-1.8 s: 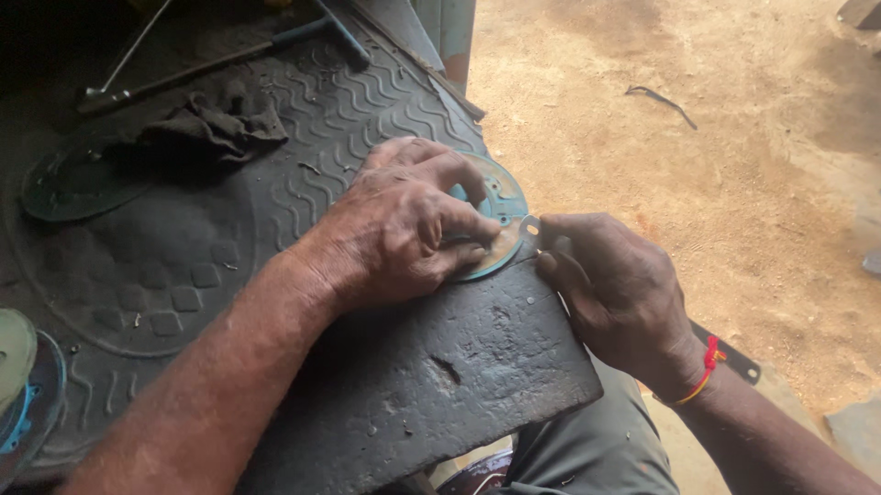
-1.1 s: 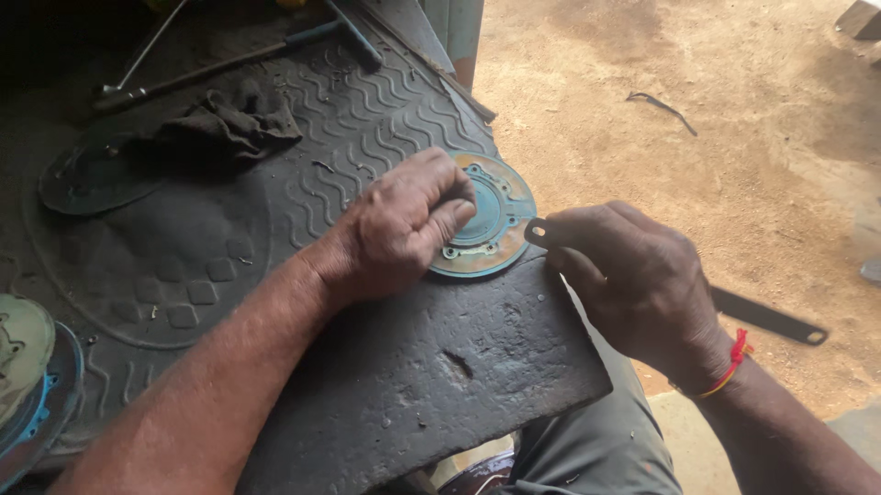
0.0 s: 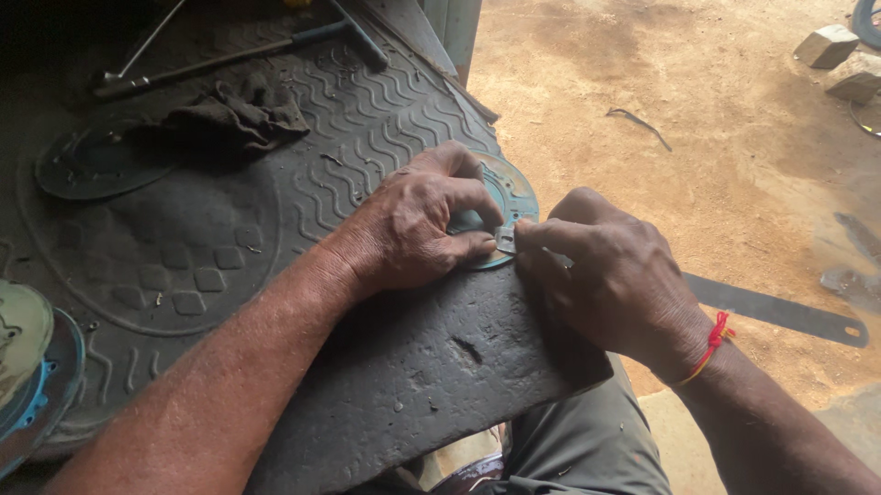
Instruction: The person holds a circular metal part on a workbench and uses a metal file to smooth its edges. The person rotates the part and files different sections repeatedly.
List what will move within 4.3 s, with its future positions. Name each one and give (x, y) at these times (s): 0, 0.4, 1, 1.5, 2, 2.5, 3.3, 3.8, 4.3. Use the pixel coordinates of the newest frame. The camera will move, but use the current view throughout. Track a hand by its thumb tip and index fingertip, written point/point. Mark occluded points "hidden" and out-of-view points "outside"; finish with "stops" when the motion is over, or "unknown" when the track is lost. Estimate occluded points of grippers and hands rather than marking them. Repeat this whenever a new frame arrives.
long flat hacksaw blade: (684, 286) (685, 284) (686, 286) (697, 252) (693, 241) (646, 235) (666, 236) (656, 255) (642, 254)
left hand: (489, 251)/(493, 227) (499, 245)/(495, 241) (473, 201)/(464, 199) (469, 284)/(472, 175) stops
right hand: (533, 263)/(520, 238) (530, 260)/(520, 238) (528, 262)/(521, 241) (525, 247)/(519, 242) (521, 229)/(511, 238) (506, 230)/(506, 237) (513, 241)/(516, 242) (493, 238)/(499, 237) (494, 244)/(498, 236)

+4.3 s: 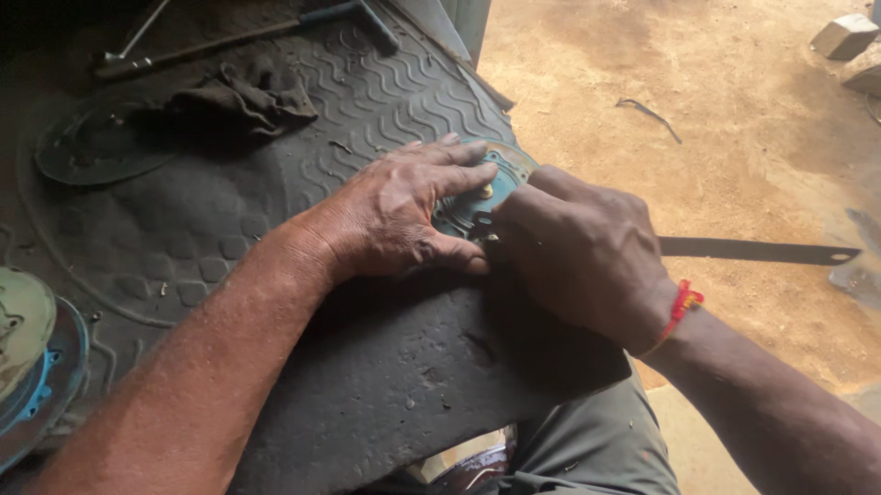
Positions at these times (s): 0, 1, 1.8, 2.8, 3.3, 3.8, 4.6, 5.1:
long flat hacksaw blade: (669, 246) (653, 242) (664, 247) (710, 238) (709, 216) (678, 211) (702, 217) (699, 210)
left hand: (478, 279)/(491, 164) (476, 272)/(491, 163) (478, 265)/(497, 158) (463, 275)/(490, 170) stops
right hand: (510, 235)/(515, 226) (495, 226)/(497, 221) (474, 236)/(478, 198) (546, 232)/(549, 229) (534, 231)/(539, 228) (527, 233)/(530, 227) (530, 240)/(525, 234) (527, 236)/(521, 230)

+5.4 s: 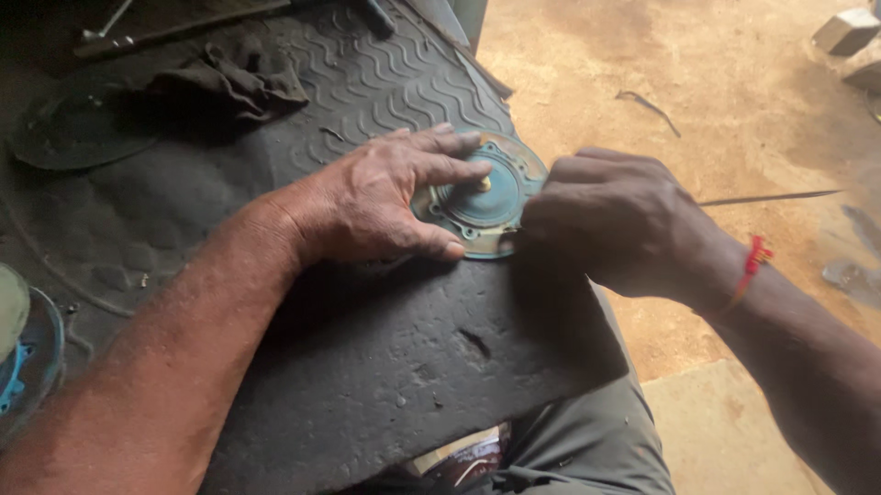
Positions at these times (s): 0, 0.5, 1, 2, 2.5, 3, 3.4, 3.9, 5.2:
long flat hacksaw blade: (702, 203) (659, 212) (710, 209) (537, 221) (696, 182) (705, 173) (701, 196) (664, 210) (671, 202)
right hand: (526, 233)/(520, 227) (495, 230)/(494, 226) (509, 221)/(514, 218) (582, 219)/(579, 216) (545, 229)/(538, 220) (522, 230)/(526, 222) (505, 228)/(511, 221) (526, 234)/(505, 227) (504, 239)/(480, 226)

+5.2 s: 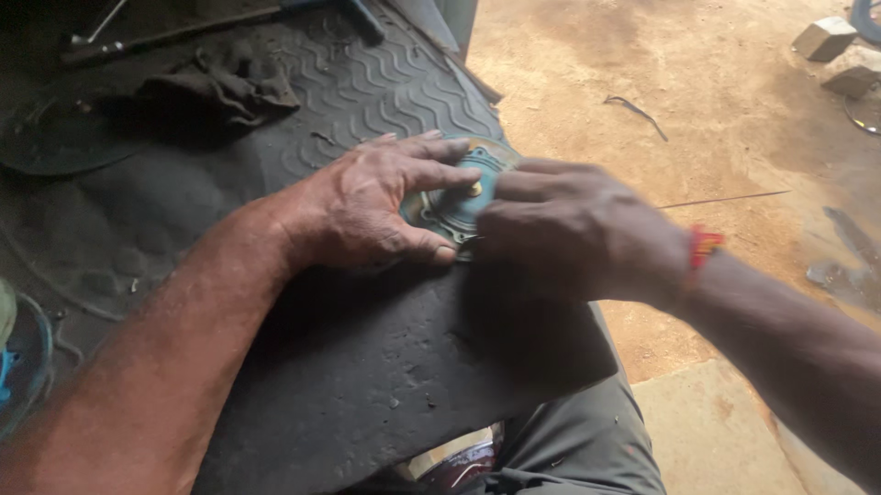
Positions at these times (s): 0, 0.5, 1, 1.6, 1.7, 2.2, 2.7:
round blue metal plate with brass stud: (468, 198) (474, 198) (472, 195) (485, 211) (483, 205) (474, 203) (469, 206)
long flat hacksaw blade: (661, 206) (673, 209) (671, 208) (709, 217) (707, 211) (679, 208) (663, 208)
left hand: (452, 271)/(479, 174) (444, 274)/(474, 176) (450, 269)/(484, 172) (478, 282)/(486, 168) (493, 297)/(492, 166) (463, 289)/(479, 165) (461, 285)/(481, 172)
right hand: (500, 244)/(476, 231) (503, 241)/(489, 229) (493, 237)/(481, 229) (559, 220)/(547, 223) (546, 234)/(538, 226) (509, 237)/(512, 233) (508, 242)/(508, 238)

